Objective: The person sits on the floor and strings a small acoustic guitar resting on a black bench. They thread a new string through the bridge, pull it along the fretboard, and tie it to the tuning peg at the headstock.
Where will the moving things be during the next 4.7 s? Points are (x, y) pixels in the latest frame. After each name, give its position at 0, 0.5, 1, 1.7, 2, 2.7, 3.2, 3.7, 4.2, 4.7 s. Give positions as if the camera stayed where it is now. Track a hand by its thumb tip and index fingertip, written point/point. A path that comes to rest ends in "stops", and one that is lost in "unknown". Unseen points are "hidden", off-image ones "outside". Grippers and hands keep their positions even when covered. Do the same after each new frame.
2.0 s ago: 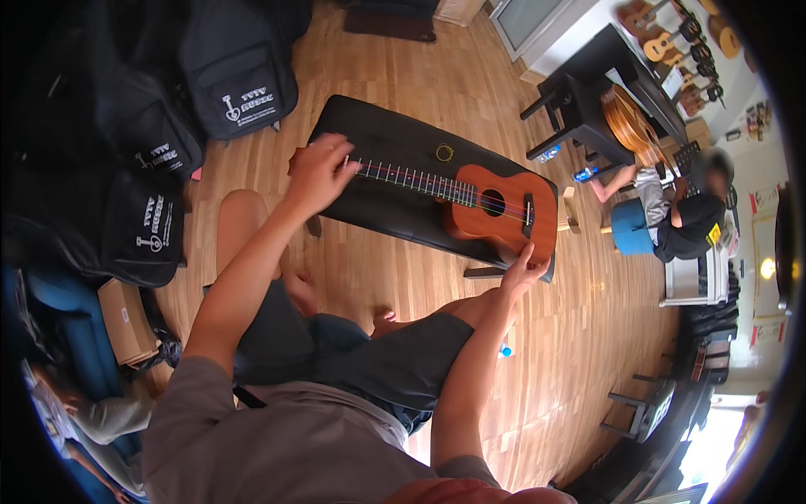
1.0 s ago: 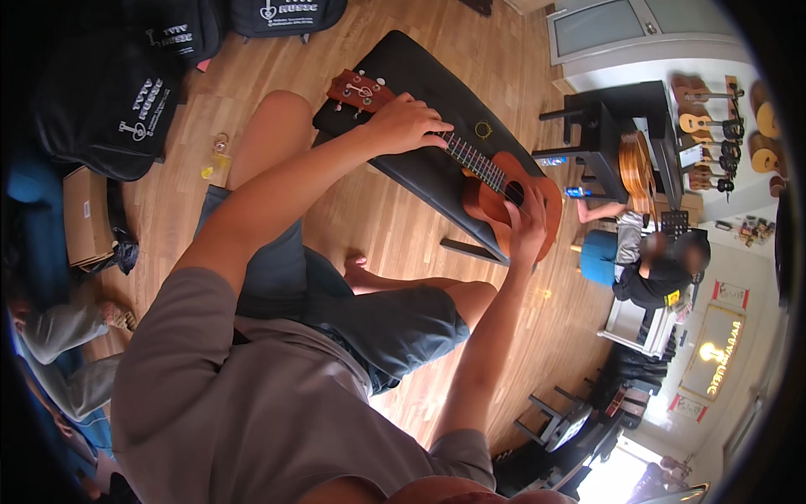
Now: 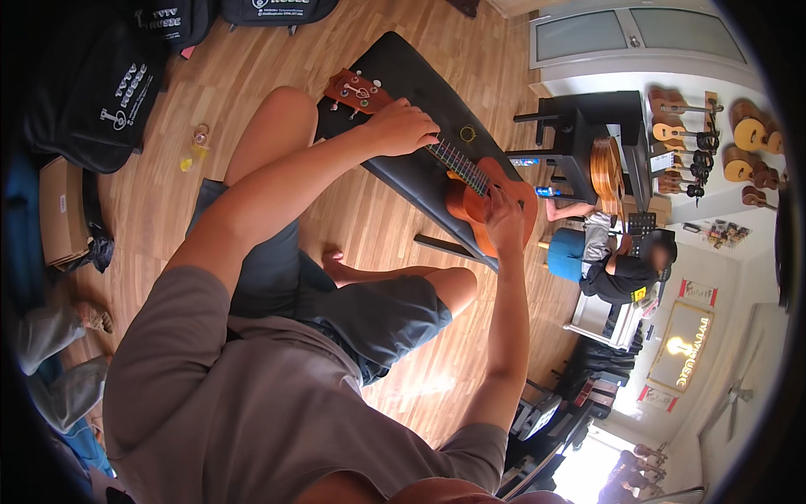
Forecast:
coiled yellow ukulele string: (467, 134) (467, 134) (467, 134) (467, 134) (467, 134) (467, 134) (467, 134) (467, 134) (455, 123) (377, 206)
left hand: (434, 141)/(432, 132) (438, 138)/(431, 130) (404, 70)/(399, 65) (350, 45)/(346, 40) (335, 70)/(330, 65) (333, 77)/(327, 75) (339, 74)/(335, 69) (465, 145)/(466, 141) (453, 126)/(455, 117) (390, 191)/(385, 191)
right hand: (489, 196)/(491, 188) (496, 183)/(505, 168) (484, 216)/(492, 207) (478, 194)/(482, 187) (511, 241)/(515, 239) (507, 259)/(501, 253) (503, 254)/(497, 256) (500, 246)/(496, 257) (498, 245)/(499, 257) (501, 247)/(514, 268)

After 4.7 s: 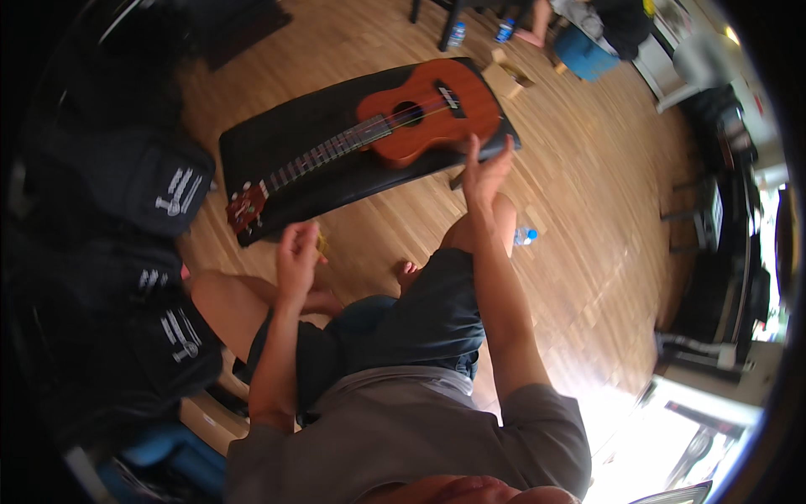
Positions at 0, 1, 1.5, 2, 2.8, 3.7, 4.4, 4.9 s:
coiled yellow ukulele string: (320, 246) (338, 247) (344, 236) (340, 235) (342, 235) (343, 239) (351, 241) (354, 238)
left hand: (314, 227)/(316, 228) (324, 234)/(337, 231) (330, 235)/(341, 225) (327, 231)/(337, 228) (334, 236)/(341, 229) (337, 239)/(341, 236) (340, 240)/(344, 234) (343, 241)/(348, 235)
right hand: (472, 137)/(510, 136) (349, 229)/(344, 235) (351, 221)/(348, 231) (346, 224)/(346, 232) (350, 223)/(351, 229) (348, 231)/(347, 237) (359, 222)/(357, 229) (361, 217)/(360, 222)

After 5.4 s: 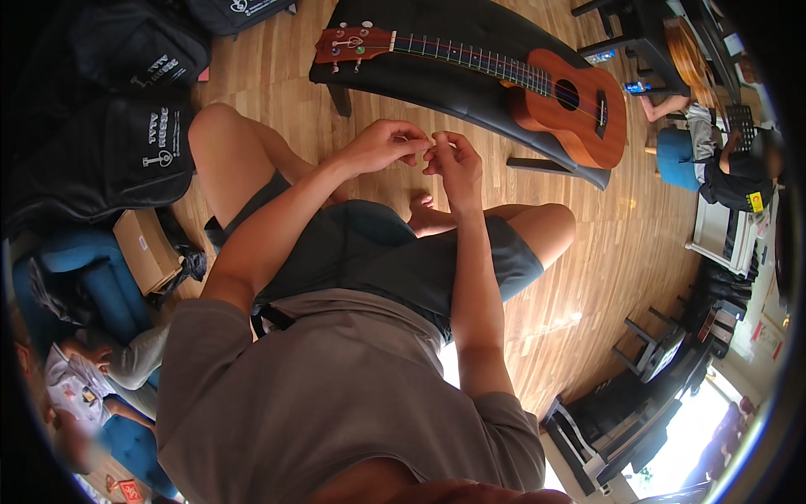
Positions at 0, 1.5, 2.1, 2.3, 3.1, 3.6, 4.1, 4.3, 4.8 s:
coiled yellow ukulele string: (426, 149) (427, 145) (430, 144) (434, 144) (434, 127) (433, 134) (426, 134) stops
left hand: (424, 141)/(428, 143) (422, 144)/(426, 141) (419, 129)/(425, 131) (427, 141)/(432, 144) (412, 113)/(424, 118) (420, 122)/(427, 128) (416, 121)/(423, 124) stops
right hand: (438, 138)/(433, 137) (444, 137)/(436, 140) (452, 135)/(441, 139) (452, 136)/(441, 139) (457, 133)/(444, 134) (444, 140)/(444, 126) (436, 143)/(432, 131) stops

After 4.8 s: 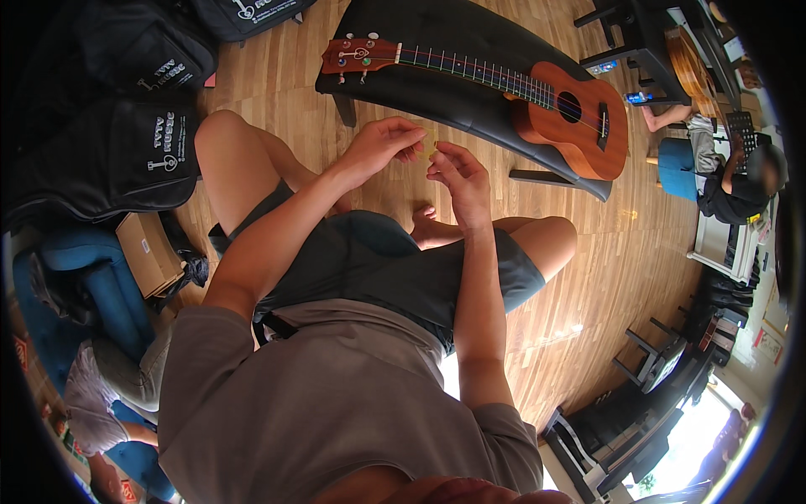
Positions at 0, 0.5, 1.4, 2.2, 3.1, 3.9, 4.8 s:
left hand: (420, 131)/(423, 136) (421, 134)/(423, 137) (422, 136)/(424, 142) (427, 146)/(426, 144) (424, 149)/(428, 143) (421, 146)/(424, 138) (424, 154)/(427, 141)

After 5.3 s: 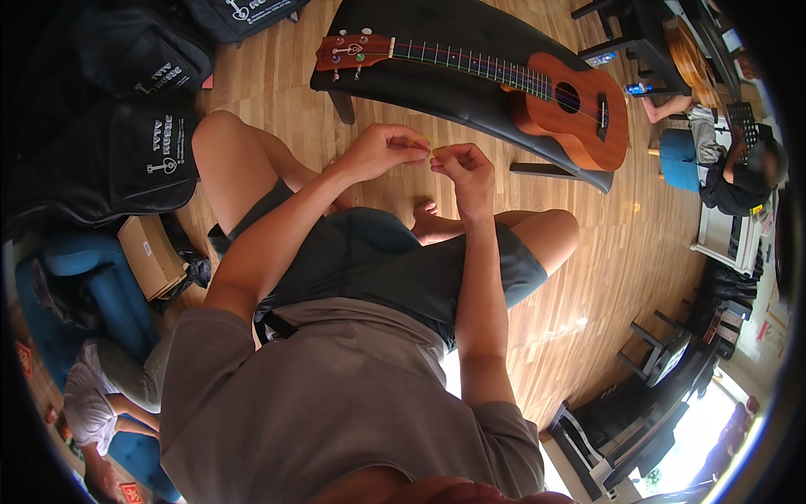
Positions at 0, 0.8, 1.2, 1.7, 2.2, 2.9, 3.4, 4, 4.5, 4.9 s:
left hand: (421, 154)/(427, 146) (422, 145)/(427, 151) (421, 138)/(425, 138) (414, 125)/(422, 127) (415, 127)/(422, 132) (421, 134)/(427, 140) (423, 138)/(427, 144) (425, 144)/(431, 147) (420, 133)/(425, 138) (420, 135)/(426, 138)
right hand: (442, 154)/(442, 151) (428, 155)/(431, 150) (436, 150)/(442, 144) (433, 154)/(432, 146) (434, 153)/(435, 152) (427, 156)/(424, 152) (425, 162)/(424, 159) (429, 161)/(425, 157) (434, 153)/(429, 149) (423, 159)/(422, 153)

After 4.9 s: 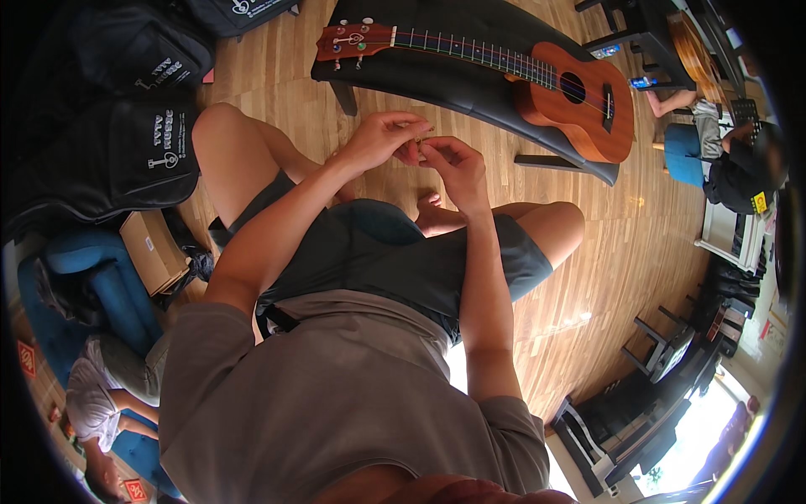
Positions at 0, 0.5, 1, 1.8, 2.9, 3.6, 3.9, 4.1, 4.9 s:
coiled yellow ukulele string: (422, 142) (436, 145) (420, 124) (425, 143) (441, 141) (427, 147) (438, 149) (436, 145) (427, 136)
left hand: (423, 125)/(429, 128) (433, 138)/(440, 140) (408, 104)/(412, 106) (427, 132)/(432, 132) (420, 136)/(418, 138) (414, 134)/(430, 133) (430, 147)/(431, 147) (427, 143)/(428, 145) (418, 120)/(423, 125)
right hand: (426, 149)/(425, 143) (429, 148)/(429, 142) (438, 147)/(437, 144) (426, 145)/(428, 138) (469, 130)/(462, 132) (463, 131)/(451, 129) (453, 135)/(442, 127) (447, 138)/(441, 127) (444, 140)/(437, 130)

